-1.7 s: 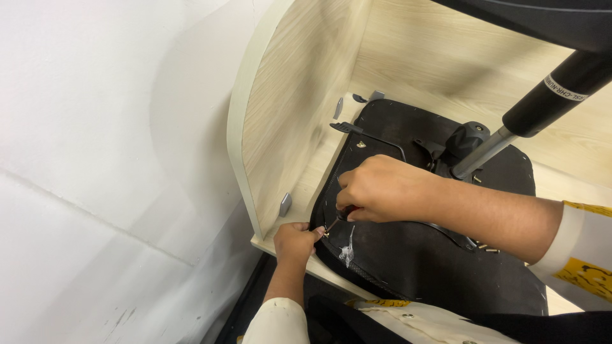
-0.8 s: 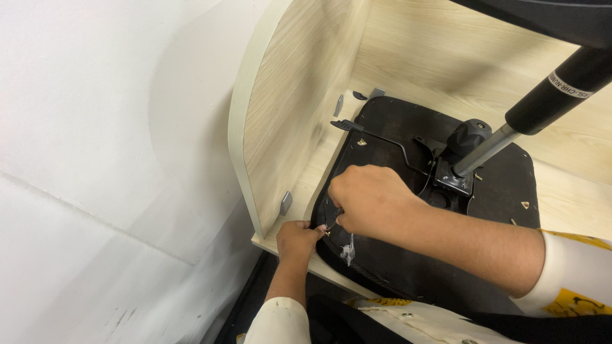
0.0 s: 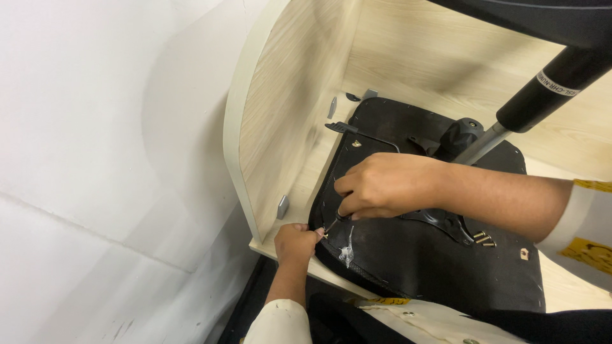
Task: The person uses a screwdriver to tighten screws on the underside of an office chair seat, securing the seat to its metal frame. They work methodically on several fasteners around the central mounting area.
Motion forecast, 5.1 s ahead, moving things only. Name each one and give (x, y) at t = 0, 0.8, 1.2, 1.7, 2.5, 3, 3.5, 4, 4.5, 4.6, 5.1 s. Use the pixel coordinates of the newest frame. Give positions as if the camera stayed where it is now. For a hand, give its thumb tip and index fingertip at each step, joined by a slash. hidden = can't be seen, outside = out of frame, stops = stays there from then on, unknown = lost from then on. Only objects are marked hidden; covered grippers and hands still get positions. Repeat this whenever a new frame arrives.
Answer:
red and black screwdriver: (340, 216) (349, 214) (337, 216) (344, 210) (347, 214) (378, 213) (428, 198) (461, 223) (520, 253) (523, 252) (509, 235)
left hand: (323, 231)/(307, 231) (325, 233)/(312, 241) (324, 230)/(308, 230) (323, 229)/(309, 229) (325, 230)/(310, 233) (331, 237)/(310, 219) (327, 232)/(310, 218) (350, 228)/(334, 200) (400, 220)/(393, 192) (404, 230)/(395, 199) (409, 231)/(398, 198)
right hand: (357, 223)/(347, 213) (355, 227)/(345, 207) (345, 225)/(345, 212) (339, 213)/(346, 201) (354, 223)/(356, 212) (394, 197)/(407, 215) (453, 210)/(433, 214) (440, 241)/(441, 232) (493, 250)/(492, 260) (494, 252)/(494, 254) (483, 233)/(499, 232)

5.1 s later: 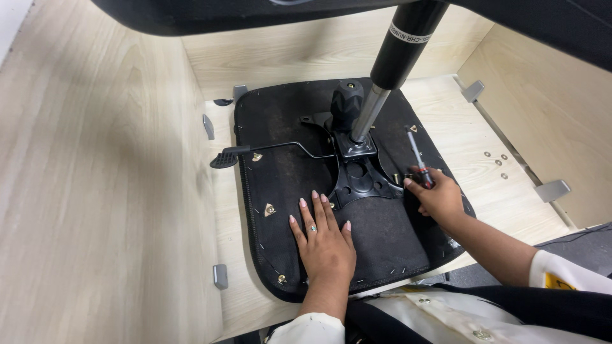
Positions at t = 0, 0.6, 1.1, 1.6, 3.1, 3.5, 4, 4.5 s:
red and black screwdriver: (424, 172) (423, 167) (414, 169) (422, 166) (416, 160) (404, 173) stops
left hand: (348, 224)/(322, 198) (355, 209)/(332, 182) (364, 206)/(345, 175) (365, 205)/(344, 179) (389, 183)/(371, 159) (391, 191)/(377, 161) (397, 184)/(393, 166) (402, 183)/(396, 163)
right hand: (405, 183)/(415, 173) (408, 181)/(408, 171) (402, 184)/(410, 179) (409, 179)/(417, 178) (411, 174)/(414, 173) (414, 182)/(416, 171) (407, 178)/(413, 168) (409, 179)/(409, 161)

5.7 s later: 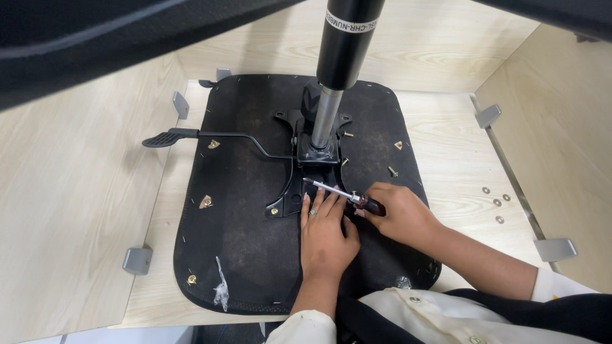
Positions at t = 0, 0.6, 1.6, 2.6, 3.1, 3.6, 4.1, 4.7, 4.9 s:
red and black screwdriver: (356, 200) (352, 200) (352, 199) (352, 198) (354, 199) (364, 192) (419, 151) (399, 174) (396, 178)
left hand: (346, 218)/(343, 194) (345, 216)/(345, 198) (346, 209)/(324, 177) (346, 211)/(326, 177) (342, 216)/(327, 179) (343, 218)/(334, 186) (361, 216)/(356, 203) stops
right hand: (359, 214)/(366, 206) (355, 211)/(364, 206) (354, 210)/(367, 201) (353, 211)/(371, 206) (354, 214)/(371, 207) (362, 213)/(374, 200) (439, 171)/(452, 150) (403, 168)/(413, 150) (399, 175)/(407, 153)

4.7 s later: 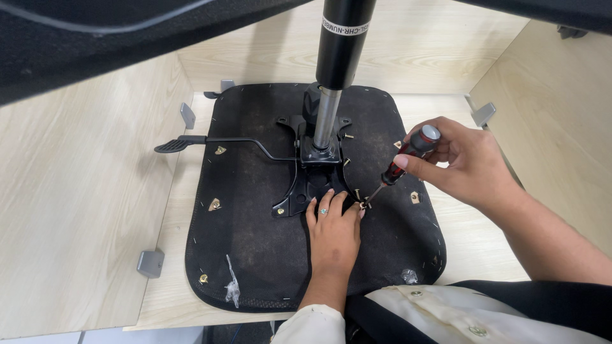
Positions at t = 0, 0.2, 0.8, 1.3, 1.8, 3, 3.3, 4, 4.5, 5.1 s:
red and black screwdriver: (398, 167) (395, 172) (394, 168) (391, 164) (385, 166) (385, 164) (388, 168) (383, 167) stops
left hand: (362, 211)/(358, 205) (362, 211)/(358, 205) (360, 210)/(357, 205) (382, 188)/(380, 183) (388, 191)/(380, 177) (381, 183)/(378, 172) (388, 184)/(381, 176) (383, 180)/(380, 164) (379, 179)/(376, 164) (379, 184)/(377, 165)
right hand: (401, 161)/(410, 144) (398, 169)/(405, 147) (395, 166)/(402, 144) (390, 176)/(391, 133) (393, 165)/(389, 128) (390, 163)/(398, 126) (387, 173)/(399, 132) (392, 173)/(387, 137) (385, 173)/(380, 133) (382, 179)/(385, 146)

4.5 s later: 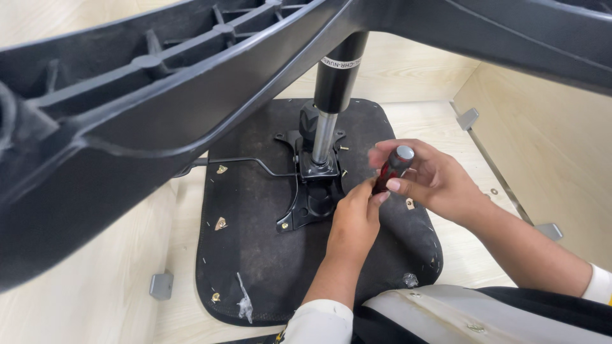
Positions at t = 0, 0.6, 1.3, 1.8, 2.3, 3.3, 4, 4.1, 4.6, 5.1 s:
red and black screwdriver: (386, 179) (384, 179) (388, 182) (387, 178) (384, 183) (384, 186) (379, 180) (385, 182) (377, 189) (379, 184)
left hand: (384, 190)/(379, 176) (384, 194)/(380, 177) (388, 199)/(384, 185) (383, 197)/(376, 183) (380, 196)/(379, 183) (380, 199)/(377, 184) (380, 199)/(373, 174) (388, 199)/(379, 175) (380, 198)/(375, 171) (384, 203)/(375, 171)
right hand: (390, 185)/(382, 149) (387, 190)/(387, 160) (380, 197)/(383, 169) (382, 193)/(387, 163) (376, 197)/(376, 166) (375, 202)/(377, 168) (382, 190)/(380, 160) (379, 195)/(384, 166) (374, 200)/(369, 163) (374, 196)/(377, 168)

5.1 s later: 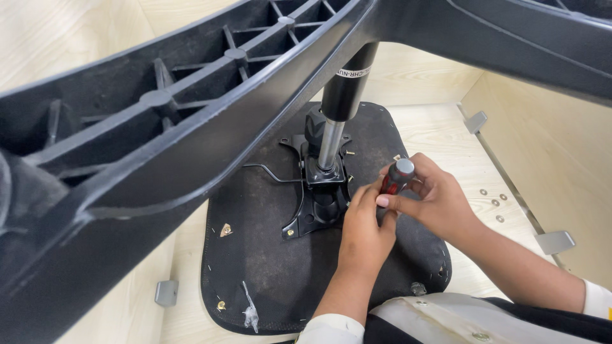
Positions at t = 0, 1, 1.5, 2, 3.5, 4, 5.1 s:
left hand: (393, 208)/(384, 175) (389, 208)/(384, 186) (382, 207)/(382, 188) (384, 210)/(382, 182) (387, 203)/(380, 184) (385, 206)/(380, 184) (387, 205)/(378, 179)

